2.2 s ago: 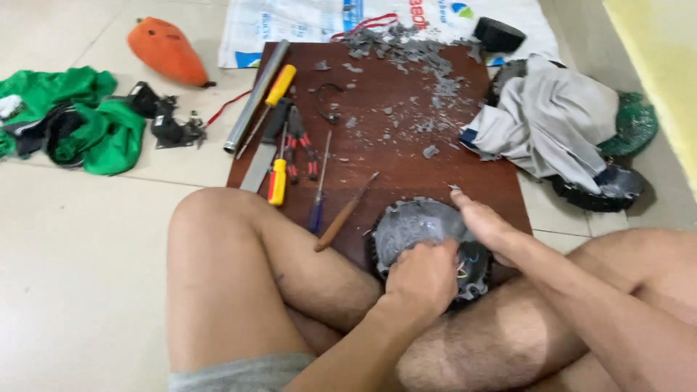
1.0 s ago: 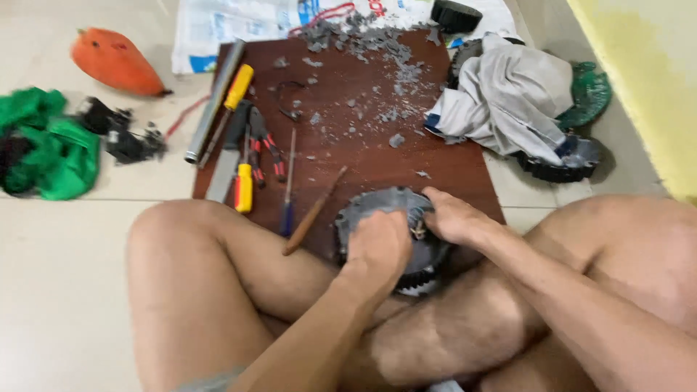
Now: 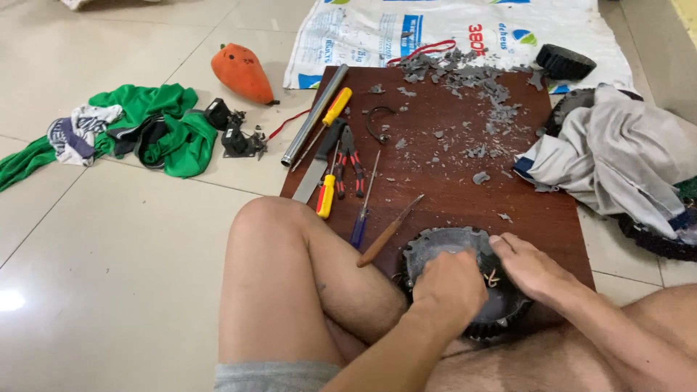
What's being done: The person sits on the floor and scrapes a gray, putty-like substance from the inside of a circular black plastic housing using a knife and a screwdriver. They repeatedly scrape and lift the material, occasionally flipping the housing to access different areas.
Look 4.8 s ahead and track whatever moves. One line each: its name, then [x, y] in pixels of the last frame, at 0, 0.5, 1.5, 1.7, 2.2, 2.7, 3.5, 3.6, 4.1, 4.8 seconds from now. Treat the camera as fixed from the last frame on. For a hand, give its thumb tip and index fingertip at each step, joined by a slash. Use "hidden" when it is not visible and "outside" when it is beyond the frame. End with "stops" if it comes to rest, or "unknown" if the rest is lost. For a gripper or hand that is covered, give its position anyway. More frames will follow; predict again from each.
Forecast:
round black housing with gray putty: [466, 283] [459, 274] [455, 268] [452, 266] [461, 270] [459, 267] [466, 268] [466, 267] [465, 271] [461, 258]
short orange and blue screwdriver: hidden [480, 264] hidden hidden [460, 260] hidden hidden hidden hidden [470, 247]
left hand: [466, 283]/[467, 276] [471, 268]/[474, 272] [465, 280]/[470, 279] [459, 270]/[462, 271] [449, 259]/[457, 264] [458, 265]/[457, 267] [464, 265]/[467, 269] [466, 273]/[471, 269] [454, 263]/[459, 266] [475, 249]/[472, 245]
right hand: [497, 241]/[496, 241] [486, 227]/[492, 229] [496, 226]/[489, 236] [495, 225]/[488, 234] [495, 230]/[487, 241] [501, 228]/[495, 237] [501, 227]/[498, 239] [500, 228]/[496, 241] [499, 233]/[492, 244] [508, 226]/[502, 237]

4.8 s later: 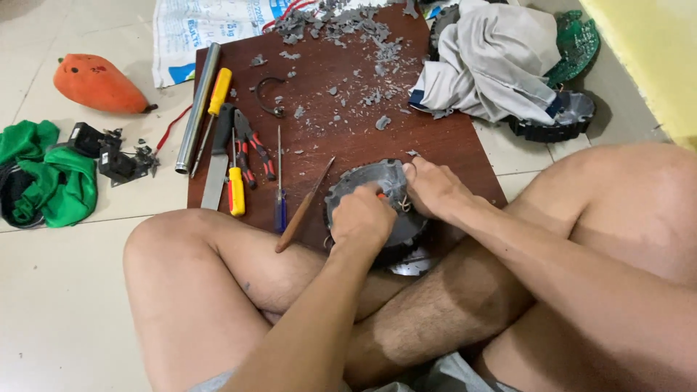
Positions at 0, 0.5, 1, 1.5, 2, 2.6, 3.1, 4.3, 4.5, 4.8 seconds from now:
round black housing with gray putty: [378, 211] [381, 213] [386, 215] [389, 217] [380, 217] [383, 214] [412, 147] [417, 152] [409, 177] [397, 189]
short orange and blue screwdriver: [379, 199] hidden hidden hidden hidden hidden [360, 174] [275, 206] [303, 196] [303, 196]
wooden-handled knife: [304, 206] [304, 206] [304, 206] [304, 206] [304, 206] [304, 206] [304, 206] [304, 206] [304, 206] [282, 172]
left hand: [382, 200]/[382, 197] [374, 209]/[382, 205] [364, 213]/[378, 212] [366, 212]/[372, 214] [374, 212]/[374, 215] [367, 185]/[365, 193] [360, 183]/[365, 170] [315, 208]/[305, 197] [290, 183]/[274, 173] [282, 187]/[274, 185]
right hand: [407, 168]/[410, 179] [403, 169]/[407, 180] [403, 169]/[407, 180] [402, 172]/[407, 184] [400, 174]/[406, 183] [411, 172]/[417, 176] [444, 132]/[458, 132] [436, 148]/[460, 134] [435, 171]/[443, 165] [418, 174]/[440, 168]

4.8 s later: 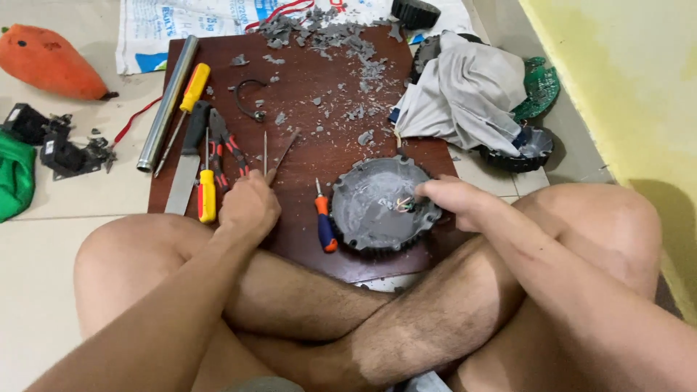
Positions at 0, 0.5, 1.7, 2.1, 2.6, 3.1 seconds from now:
round black housing with gray putty: [384, 205] [382, 215] [384, 236] [381, 218] [392, 227] [393, 231]
wooden-handled knife: [268, 177] hidden [304, 198] [292, 225] [296, 241] [284, 245]
left hand: [267, 194]/[258, 190] [335, 238]/[333, 235] [351, 203]/[345, 212] [340, 208]/[336, 218] [336, 208]/[337, 218] [333, 230]/[333, 229]
right hand: [408, 192]/[425, 188] [397, 163]/[422, 172] [383, 173]/[396, 189] [390, 225]/[413, 190] [416, 192]/[411, 168] [415, 202]/[408, 177]

